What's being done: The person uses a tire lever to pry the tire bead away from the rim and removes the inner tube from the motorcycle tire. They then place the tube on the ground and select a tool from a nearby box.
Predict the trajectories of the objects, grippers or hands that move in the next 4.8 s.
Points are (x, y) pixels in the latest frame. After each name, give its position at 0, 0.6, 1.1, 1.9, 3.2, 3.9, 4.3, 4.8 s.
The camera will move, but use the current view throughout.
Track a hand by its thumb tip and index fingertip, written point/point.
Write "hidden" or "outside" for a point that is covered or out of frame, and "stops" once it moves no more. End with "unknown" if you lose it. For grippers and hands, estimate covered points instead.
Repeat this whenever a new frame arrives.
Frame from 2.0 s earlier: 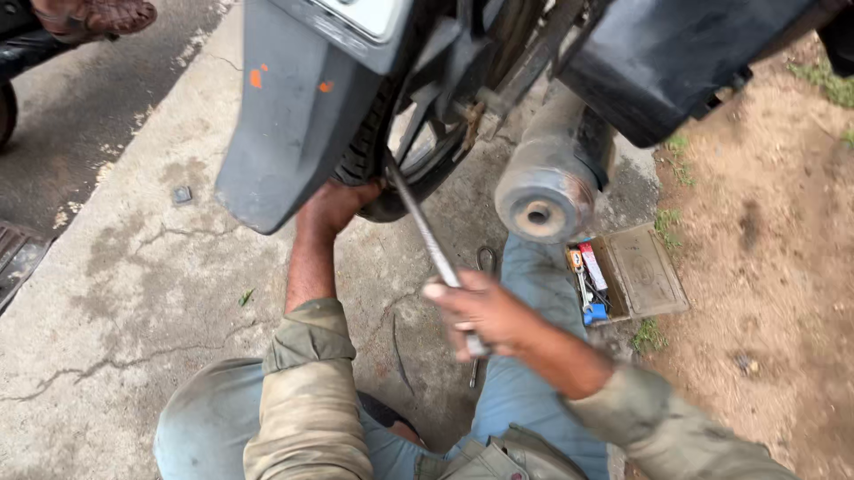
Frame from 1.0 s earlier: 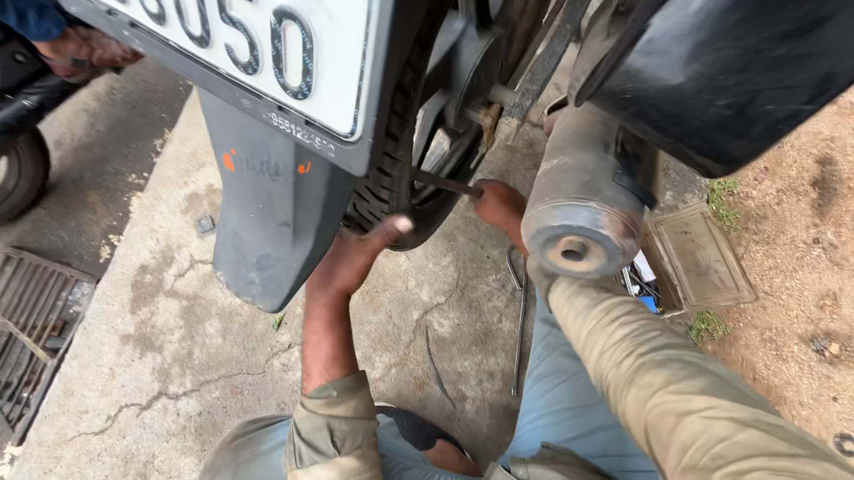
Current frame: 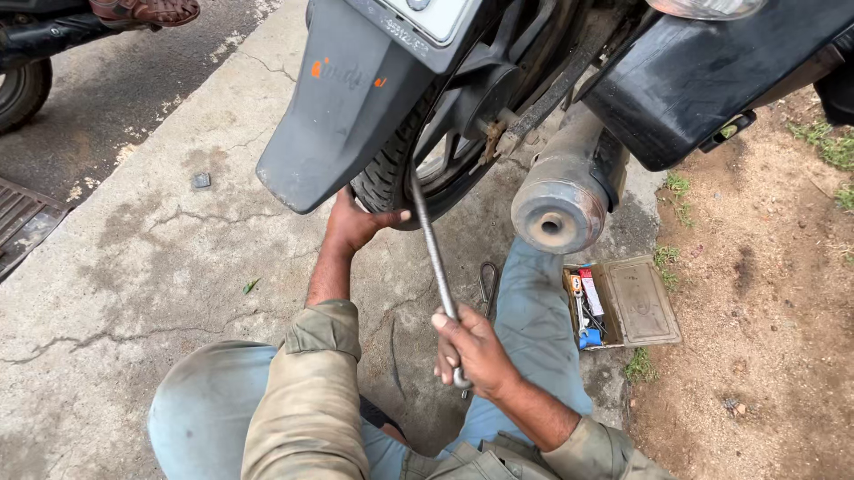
steel tire lever: (436, 271) (464, 243) (468, 204) (455, 226) (445, 301) (450, 277) (401, 252) (432, 244)
motorcycle rear wheel with black tire: (427, 133) (431, 147) (445, 144) (447, 157) (445, 144) (410, 141) (416, 145) (419, 144)
left hand: (410, 218)/(360, 174) (410, 204)/(382, 168) (442, 206)/(404, 165) (454, 163)/(429, 154) (439, 144)/(396, 132) (400, 208)/(338, 176) (406, 184)/(374, 143) (406, 195)/(378, 148)
right hand: (438, 318)/(435, 319) (469, 284)/(466, 285) (474, 217)/(472, 209) (443, 248)/(450, 256) (447, 340)/(439, 339) (452, 333)/(448, 329) (382, 288)/(382, 290) (427, 284)/(422, 280)

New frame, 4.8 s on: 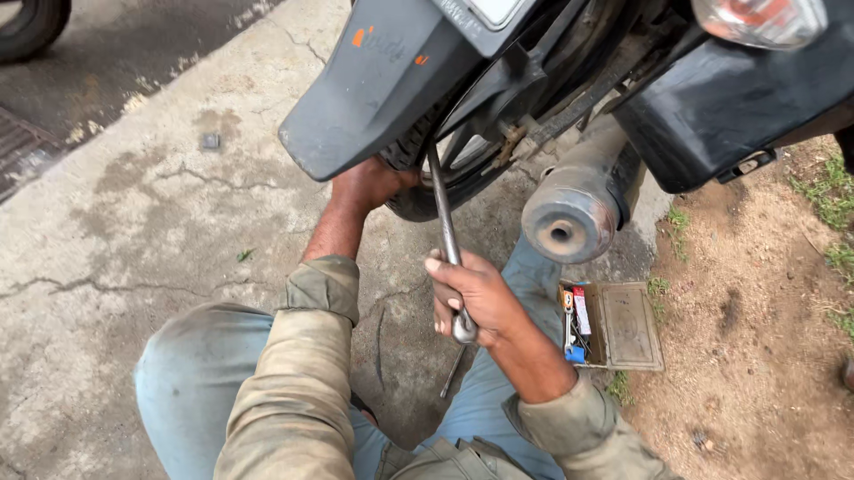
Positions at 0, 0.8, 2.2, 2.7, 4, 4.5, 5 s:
steel tire lever: (447, 233) (491, 201) (475, 300) (474, 266) (448, 251) (458, 223) (464, 217)
motorcycle rear wheel with black tire: (447, 133) (465, 178) (503, 137) (460, 139) (447, 140) (460, 151) (452, 178)
left hand: (426, 182)/(404, 131) (412, 176)/(391, 144) (517, 108)/(509, 95) (431, 206)/(371, 161) (413, 187)/(387, 137) (434, 213)/(412, 165) (387, 177)/(375, 151)
right hand: (436, 272)/(430, 269) (488, 200)/(493, 202) (490, 332)/(472, 331) (472, 281)/(472, 296) (447, 281)/(441, 292) (468, 259)/(463, 256) (467, 224)/(470, 229)

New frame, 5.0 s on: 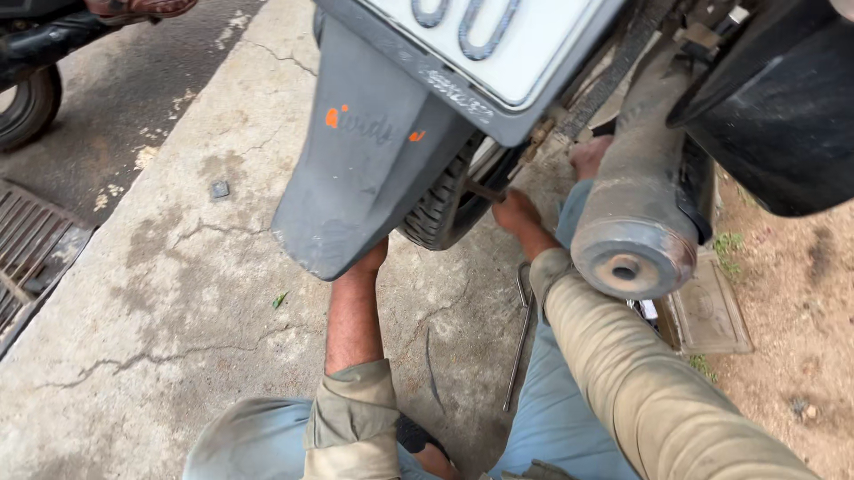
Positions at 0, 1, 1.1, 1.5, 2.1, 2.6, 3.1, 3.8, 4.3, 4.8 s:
steel tire lever: (490, 195) (488, 347) (481, 349) (493, 331) (484, 392) outside outside (482, 243) (487, 246) (498, 255)
motorcycle rear wheel with black tire: (460, 180) (441, 173) (449, 182) (460, 190) (443, 136) (447, 155) (429, 146) (449, 158) (477, 160) (461, 148)
left hand: (385, 198)/(365, 170) (461, 116)/(442, 93) (461, 129)/(438, 101) (438, 223)/(383, 188) (421, 208)/(344, 165) (413, 205)/(382, 183) (410, 193)/(382, 148) (429, 210)/(390, 161) (422, 184)/(381, 143) (401, 140)/(369, 119)
right hand: (495, 203)/(500, 206) (518, 375)/(503, 369) (512, 374)/(493, 366) (498, 338)/(496, 346) (492, 372)/(475, 363) (355, 397)/(359, 386) (417, 375)/(414, 359) (489, 269)/(484, 260) (491, 264)/(494, 261) (503, 263)/(490, 271)

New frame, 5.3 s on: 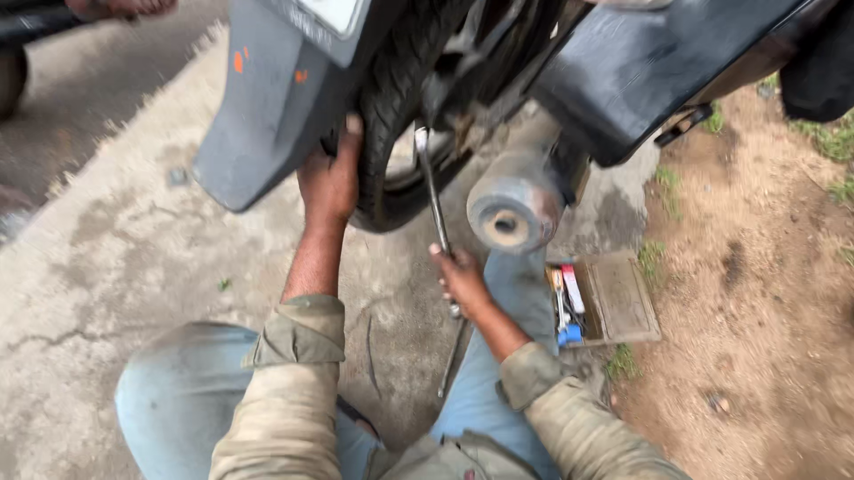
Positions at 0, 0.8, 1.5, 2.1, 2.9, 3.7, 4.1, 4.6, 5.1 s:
steel tire lever: (438, 220) (467, 289) stops
motorcycle rear wheel with black tire: (407, 120) (384, 137) (346, 135) (379, 151) (380, 155) (395, 158) (438, 160) (419, 154) (407, 132)
black rubber inner tube: hidden hidden hidden hidden hidden (435, 195) (460, 196) (458, 181) (451, 166)
left hand: (356, 119)/(327, 108) (306, 173)/(329, 162) (413, 188)/(356, 227) (419, 205)/(388, 243) (422, 210)/(388, 245) (426, 215)/(395, 249) (402, 236)/(401, 226) (346, 172)/(353, 166) (415, 162)/(331, 133)
right hand: (434, 246)/(437, 254) (436, 222)/(425, 201) (432, 211)/(419, 196) (436, 206)/(424, 201) (412, 209)/(408, 198) (445, 197)/(450, 204) (472, 214)/(470, 211) (457, 211)/(469, 188) (436, 174)/(431, 171)

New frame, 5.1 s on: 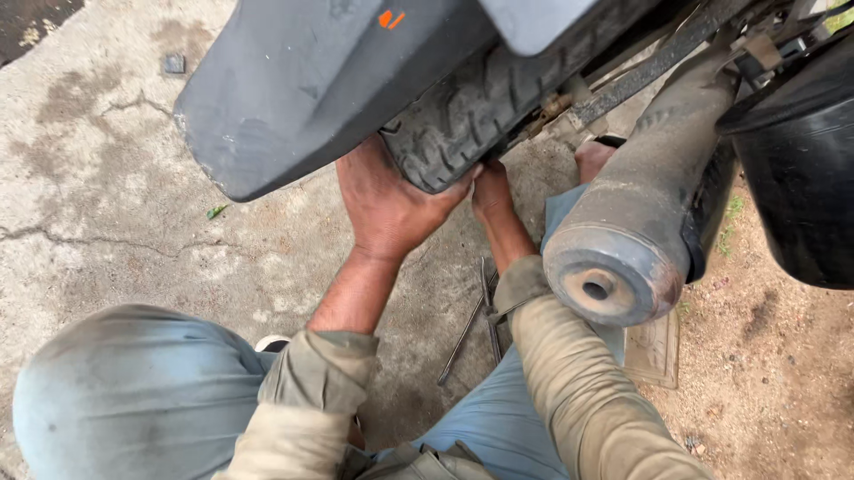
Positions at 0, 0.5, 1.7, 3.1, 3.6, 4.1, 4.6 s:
motorcycle rear wheel with black tire: (467, 120) (419, 98) (476, 118) (442, 141) (463, 156) (413, 192) (413, 192)
black rubber inner tube: (494, 155) (469, 184) (512, 161) (490, 174) (521, 190) (503, 190) (508, 174)
left hand: (471, 170)/(372, 104) (431, 170)/(336, 98) (497, 168)/(393, 105) (427, 219)/(360, 134) (525, 188)/(430, 118) (337, 180)/(346, 183) (436, 241)/(438, 250)
right hand: (474, 160)/(468, 154) (490, 242)/(501, 231) (440, 211)/(451, 184) (415, 301)/(451, 246) (475, 272)/(489, 253) (478, 255)/(476, 245) (496, 245)/(493, 235)

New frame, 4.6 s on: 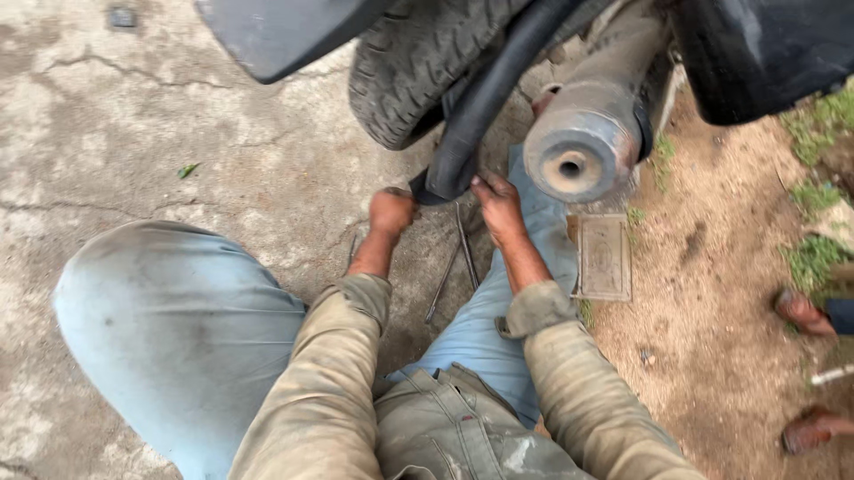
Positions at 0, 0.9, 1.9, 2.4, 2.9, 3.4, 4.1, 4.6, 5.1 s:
motorcycle rear wheel with black tire: (420, 67) (420, 67) (410, 69) (437, 17) (409, 31) (421, 67) outside (476, 61) (464, 78)
black rubber inner tube: (480, 113) (537, 149) (479, 144) (508, 118) (507, 143) (442, 141) (462, 99) (442, 162) (469, 156)
short black rubber piece: (422, 189) (406, 207) (372, 193) hidden hidden hidden hidden hidden hidden
left hand: (414, 188)/(416, 199) (382, 232)/(378, 227) (385, 168)/(311, 103) (476, 60)/outside (457, 49)/outside (401, 163)/(333, 100) (505, 66)/(387, 51) (440, 120)/(367, 88) (441, 150)/(388, 101)
right hand: (474, 181)/(469, 174) (543, 176)/(533, 167) (422, 161)/(416, 160) (421, 170)/(415, 169) (512, 233)/(503, 231) (402, 243)/(444, 186) (393, 245)/(383, 217) (420, 236)/(406, 226) (464, 158)/(473, 146)

